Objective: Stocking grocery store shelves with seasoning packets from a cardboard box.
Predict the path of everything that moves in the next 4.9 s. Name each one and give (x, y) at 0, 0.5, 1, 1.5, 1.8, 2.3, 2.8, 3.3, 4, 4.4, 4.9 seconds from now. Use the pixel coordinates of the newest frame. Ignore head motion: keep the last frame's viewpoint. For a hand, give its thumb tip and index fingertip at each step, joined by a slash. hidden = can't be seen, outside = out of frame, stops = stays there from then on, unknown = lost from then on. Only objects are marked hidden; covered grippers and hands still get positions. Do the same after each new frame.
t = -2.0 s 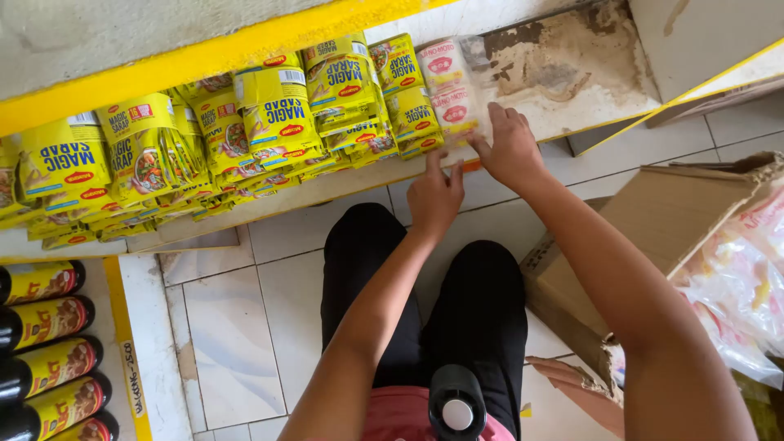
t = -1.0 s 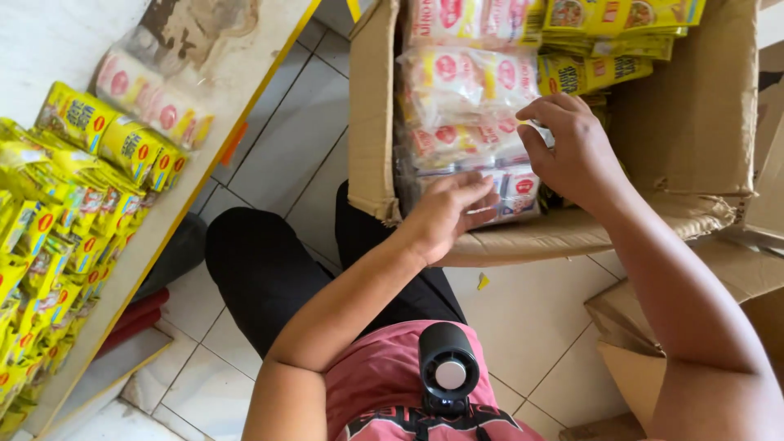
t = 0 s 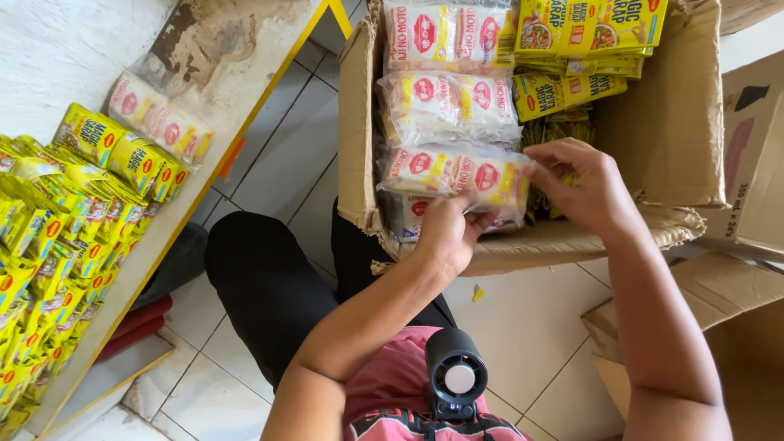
red and yellow Ajinomoto pack: (456, 176) (424, 207) (240, 192) (171, 141) (166, 126) (147, 116) (144, 132) stops
blue and white Ajinomoto pack: (426, 216) (426, 216) (426, 216) (426, 216) (426, 216) (426, 216) (426, 216) (426, 216) (459, 234) (458, 230) (467, 196)
left hand: (471, 187)/(475, 182) (436, 244)/(429, 207) (303, 235)/(230, 209) (200, 166)/(161, 147) (189, 154)/(134, 143) (179, 171)/(143, 158) (186, 182)/(131, 168) (367, 191)/(339, 146) (438, 228)/(450, 218) (486, 275)/(478, 260) (479, 284)/(453, 220)
right hand: (525, 177)/(529, 161) (496, 261)/(480, 211) (316, 230)/(294, 187) (206, 167)/(193, 136) (195, 146)/(186, 118) (193, 141)/(186, 113) (199, 129)/(201, 105) (433, 171)/(426, 150) (498, 237)/(492, 209) (506, 229)/(496, 209) (535, 224)/(524, 206)

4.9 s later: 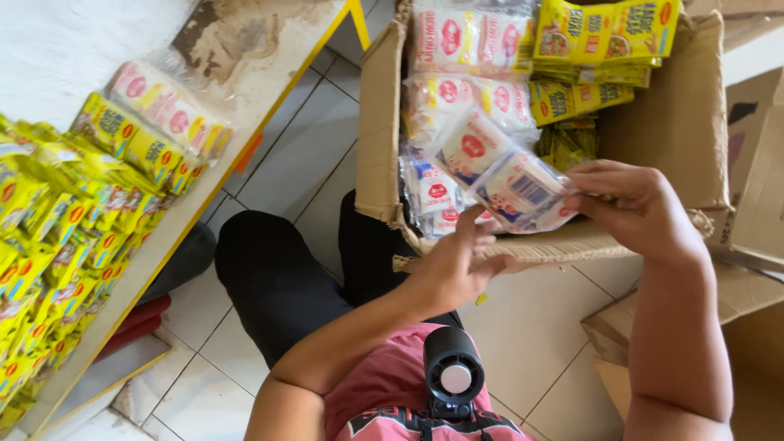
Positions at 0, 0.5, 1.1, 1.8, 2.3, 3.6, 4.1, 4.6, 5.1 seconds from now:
blue and white Ajinomoto pack: (502, 175) (353, 113) (251, 63) (224, 69) (229, 75) (203, 62) stops
blue and white Ajinomoto pack: (439, 187) (439, 187) (439, 187) (439, 187) (439, 187) (452, 164) (453, 165) (478, 156) (377, 93)
left hand: (510, 265)/(485, 201) (372, 194)/(309, 147) (254, 99)/(217, 74) (287, 120)/(244, 120) (283, 120)/(249, 118) (487, 190)/(487, 188) (468, 183)/(459, 183) (481, 187)/(468, 168) (400, 169)/(337, 124)
right hand: (569, 206)/(558, 188) (399, 180)/(386, 122) (274, 108)/(250, 41) (250, 99)/(225, 51) (249, 105)/(229, 63) (504, 159)/(494, 126) (500, 161)/(495, 133) (534, 178)/(527, 156) (431, 151)/(427, 101)

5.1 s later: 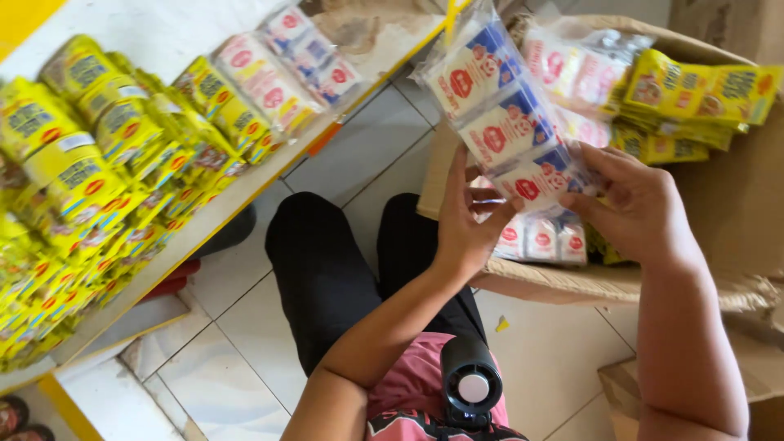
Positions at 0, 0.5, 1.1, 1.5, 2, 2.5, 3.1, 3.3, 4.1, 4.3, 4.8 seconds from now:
blue and white Ajinomoto pack: (505, 125) (350, 82) (322, 72) (321, 66) (308, 48) stops
blue and white Ajinomoto pack: (539, 240) (539, 240) (539, 240) (539, 240) (539, 240) (539, 240) (527, 232) (525, 233) (559, 241) (576, 245) (512, 136)
left hand: (520, 207)/(462, 147) (369, 133)/(322, 106) (349, 128)/(314, 103) (350, 132)/(334, 110) (354, 133)/(335, 119) (533, 181)/(532, 160) (534, 237)/(536, 228) (533, 240)/(534, 228) (568, 256)/(548, 251) (571, 287)/(545, 278) (528, 212)/(479, 144)
right hand: (568, 198)/(576, 148) (397, 127)/(384, 82) (361, 105)/(357, 82) (359, 103)/(354, 82) (381, 100)/(384, 74) (549, 200)/(550, 185) (572, 240)/(568, 215) (569, 248)/(566, 218) (598, 249)/(600, 232) (638, 261)/(631, 242) (557, 211)/(565, 151)

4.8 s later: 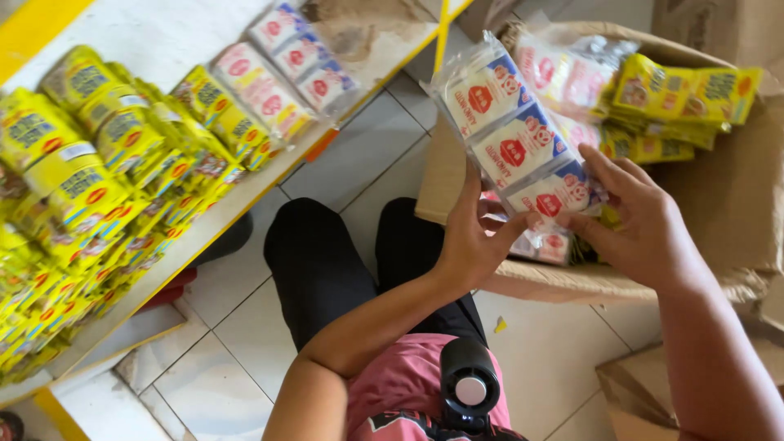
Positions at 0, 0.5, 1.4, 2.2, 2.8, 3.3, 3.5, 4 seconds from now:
blue and white Ajinomoto pack: (517, 141) (398, 60) (360, 53) (346, 37) stops
blue and white Ajinomoto pack: (539, 245) (539, 245) (539, 245) (539, 245) (539, 245) (497, 230) (498, 230) (542, 240)
left hand: (536, 216)/(486, 148) (403, 92)/(371, 61) (403, 106)/(370, 87) (411, 124)/(393, 96) (548, 220)/(548, 217) (532, 230)/(528, 226) (538, 233)/(529, 233) (535, 225)/(530, 226)
right hand: (565, 214)/(572, 155) (428, 102)/(431, 41) (378, 74)/(381, 60) (426, 84)/(420, 65) (569, 217)/(564, 199) (553, 245)/(544, 219) (558, 247)/(560, 238) (576, 257)/(568, 219)

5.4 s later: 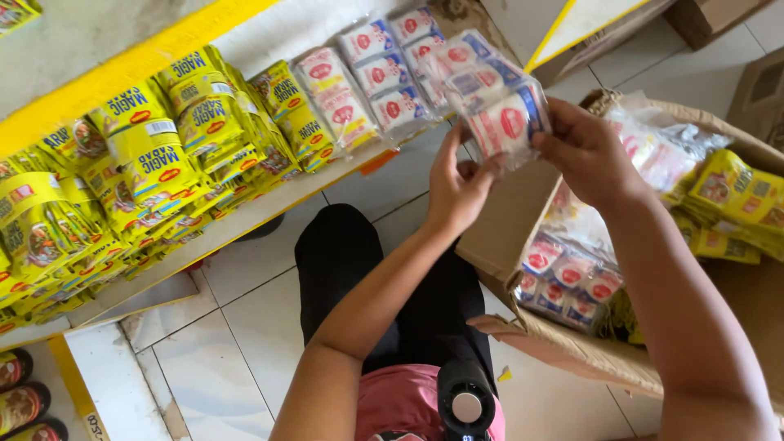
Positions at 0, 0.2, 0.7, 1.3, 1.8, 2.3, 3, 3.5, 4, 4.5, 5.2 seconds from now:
blue and white Ajinomoto pack: (486, 93) (459, 58) (431, 50) (427, 51) (437, 43) stops
blue and white Ajinomoto pack: (571, 269) (571, 269) (571, 269) (571, 269) (571, 269) (571, 269) (558, 246) (595, 264) (653, 257) (594, 136) (509, 48)
left hand: (502, 158)/(473, 118) (470, 106)/(444, 74) (451, 97)/(424, 75) (443, 104)/(425, 97) (450, 123)/(433, 95) (604, 225)/(604, 207) (570, 271)/(569, 274) (605, 279)/(606, 273) (658, 352)/(618, 281) (594, 216)/(579, 166) (518, 96)/(508, 78)
right hand: (535, 140)/(524, 109) (500, 91)/(491, 61) (472, 85)/(478, 76) (460, 90)/(471, 79) (488, 107)/(503, 88) (629, 241)/(643, 226) (612, 269)/(610, 246) (635, 297)/(639, 288) (709, 337)/(704, 324) (637, 208)/(648, 174) (552, 82)/(559, 63)

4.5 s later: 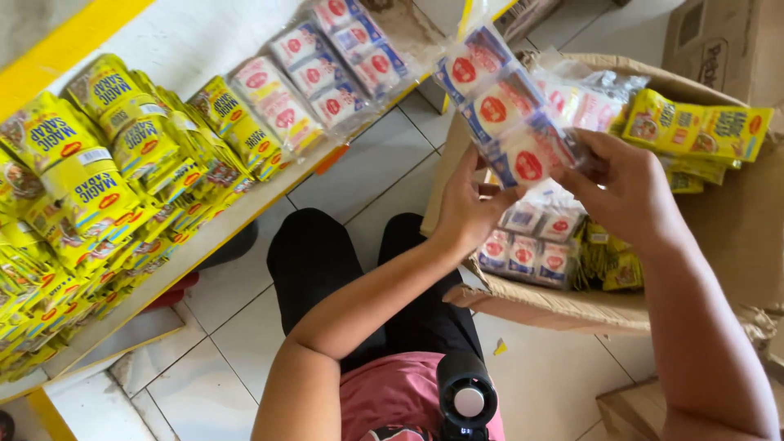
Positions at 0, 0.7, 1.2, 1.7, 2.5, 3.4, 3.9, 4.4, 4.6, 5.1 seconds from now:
blue and white Ajinomoto pack: (505, 113) (428, 45) (406, 28) (404, 27) (434, 21) stops
blue and white Ajinomoto pack: (533, 220) (533, 220) (533, 220) (533, 220) (533, 220) (582, 209) (589, 216) (647, 274) (651, 273) (545, 135)
left hand: (525, 189)/(503, 144) (447, 86)/(434, 70) (440, 85)/(415, 63) (457, 88)/(442, 64) (559, 244)/(553, 239) (581, 245)/(574, 236) (578, 255)/(552, 244) (555, 319)/(545, 291) (590, 334)/(585, 298) (537, 226)/(506, 157)
right hand: (558, 174)/(564, 140) (472, 66)/(476, 48) (447, 53)/(454, 35) (445, 56)/(449, 40) (588, 219)/(585, 213) (588, 225)/(593, 213) (608, 225)/(610, 226) (659, 289)/(643, 291) (672, 317)/(658, 309) (599, 230)/(608, 204)

